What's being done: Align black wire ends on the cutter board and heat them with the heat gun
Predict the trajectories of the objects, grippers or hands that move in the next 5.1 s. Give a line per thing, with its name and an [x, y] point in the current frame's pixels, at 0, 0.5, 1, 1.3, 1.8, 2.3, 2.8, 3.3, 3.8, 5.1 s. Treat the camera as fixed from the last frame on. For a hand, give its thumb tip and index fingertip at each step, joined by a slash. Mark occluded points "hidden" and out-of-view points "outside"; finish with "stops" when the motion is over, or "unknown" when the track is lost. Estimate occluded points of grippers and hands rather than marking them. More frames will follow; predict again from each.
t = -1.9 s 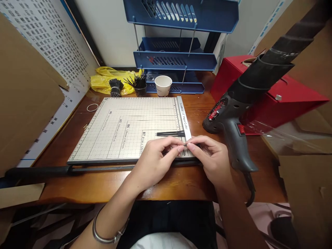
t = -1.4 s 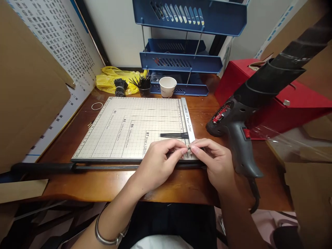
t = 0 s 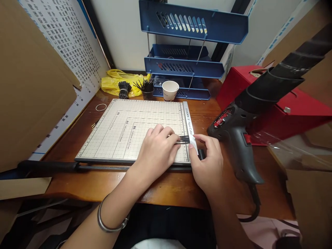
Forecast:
bunch of short black wires: [179, 139] [179, 139] [175, 138] [174, 139] [175, 138] [176, 137] [173, 138] [172, 138] [176, 138] [174, 136]
left hand: [179, 143]/[178, 142] [180, 139]/[178, 139] [171, 152]/[165, 135] [174, 159]/[169, 139] [182, 159]/[172, 137] [188, 167]/[175, 139] [193, 172]/[176, 139] [195, 170]/[181, 137] [197, 176]/[180, 140] [196, 179]/[183, 139]
right hand: [192, 144]/[193, 137] [187, 145]/[186, 134] [186, 142]/[184, 133] [181, 141]/[181, 136] [180, 139]/[180, 138] [185, 139]/[184, 133] [187, 138]/[184, 137] [187, 138]/[184, 137] [193, 136]/[187, 134] [187, 134]/[189, 124]

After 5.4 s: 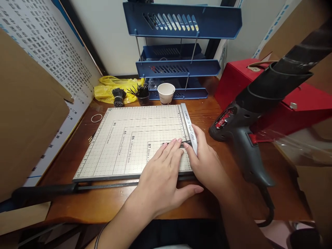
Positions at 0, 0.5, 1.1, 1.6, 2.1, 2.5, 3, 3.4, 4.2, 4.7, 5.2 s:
single short black wire: hidden hidden hidden hidden hidden hidden [183, 143] [184, 143] [184, 146] [184, 149] [183, 152]
left hand: [204, 190]/[185, 148] [204, 190]/[185, 145] [203, 189]/[186, 147] [203, 188]/[186, 144] [181, 148]/[183, 149] [181, 146]/[182, 150] [178, 144]/[183, 142] [181, 145]/[185, 143] [180, 148]/[186, 148] [181, 152]/[189, 152] [181, 155]/[186, 157]
right hand: [187, 143]/[190, 126] [188, 146]/[190, 124] [191, 152]/[191, 123] [192, 150]/[192, 125] [192, 151]/[192, 126] [191, 150]/[192, 125] [189, 150]/[189, 137] [190, 148]/[188, 140] [189, 146]/[185, 144] [189, 149]/[185, 148] [188, 151]/[185, 156]

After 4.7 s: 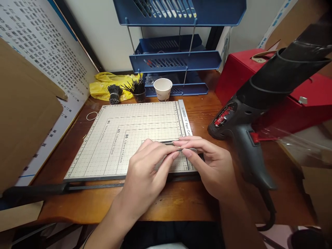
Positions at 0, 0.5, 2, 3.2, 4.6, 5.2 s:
bunch of short black wires: [167, 142] [167, 142] [172, 143] [172, 144] [174, 144] [175, 144]
left hand: [174, 153]/[182, 153] [173, 156]/[179, 158] [170, 153]/[174, 154] [166, 151]/[166, 139] [180, 166]/[177, 141] [179, 167]/[176, 143]
right hand: [182, 149]/[178, 149] [181, 151]/[178, 157] [190, 142]/[183, 145] [185, 151]/[181, 138] [181, 144]/[182, 136] [181, 142]/[182, 143]

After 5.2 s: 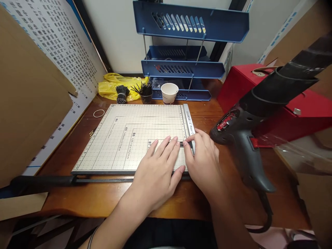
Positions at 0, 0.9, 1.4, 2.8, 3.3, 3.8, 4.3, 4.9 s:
left hand: [184, 166]/[181, 143] [188, 167]/[184, 145] [187, 169]/[185, 146] [191, 172]/[185, 144] [189, 171]/[185, 145] [190, 170]/[183, 144] [194, 175]/[184, 145] [197, 182]/[185, 146]
right hand: [186, 143]/[186, 144] [186, 142]/[185, 143] [192, 148]/[187, 142] [187, 141]/[190, 133] [188, 141]/[189, 134] [185, 141]/[187, 144] [197, 138]/[194, 135] [194, 148]/[196, 131]

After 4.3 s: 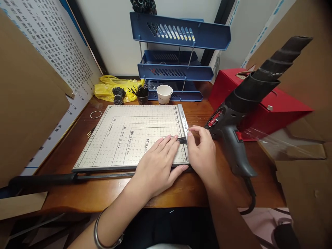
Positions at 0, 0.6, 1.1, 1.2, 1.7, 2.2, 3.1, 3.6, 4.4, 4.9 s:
left hand: [188, 167]/[179, 141] [191, 172]/[180, 142] [190, 171]/[180, 142] [191, 171]/[180, 141] [192, 171]/[180, 141] [191, 172]/[180, 140] [191, 172]/[180, 143] [191, 172]/[181, 143] [174, 162]/[167, 136] [174, 163]/[168, 137]
right hand: [190, 134]/[188, 131] [188, 143]/[189, 128] [187, 143]/[187, 129] [187, 140]/[186, 129] [186, 136]/[188, 129] [182, 135]/[186, 126] [199, 137]/[204, 124] [238, 139]/[243, 131] [231, 150]/[238, 133] [230, 150]/[237, 132]

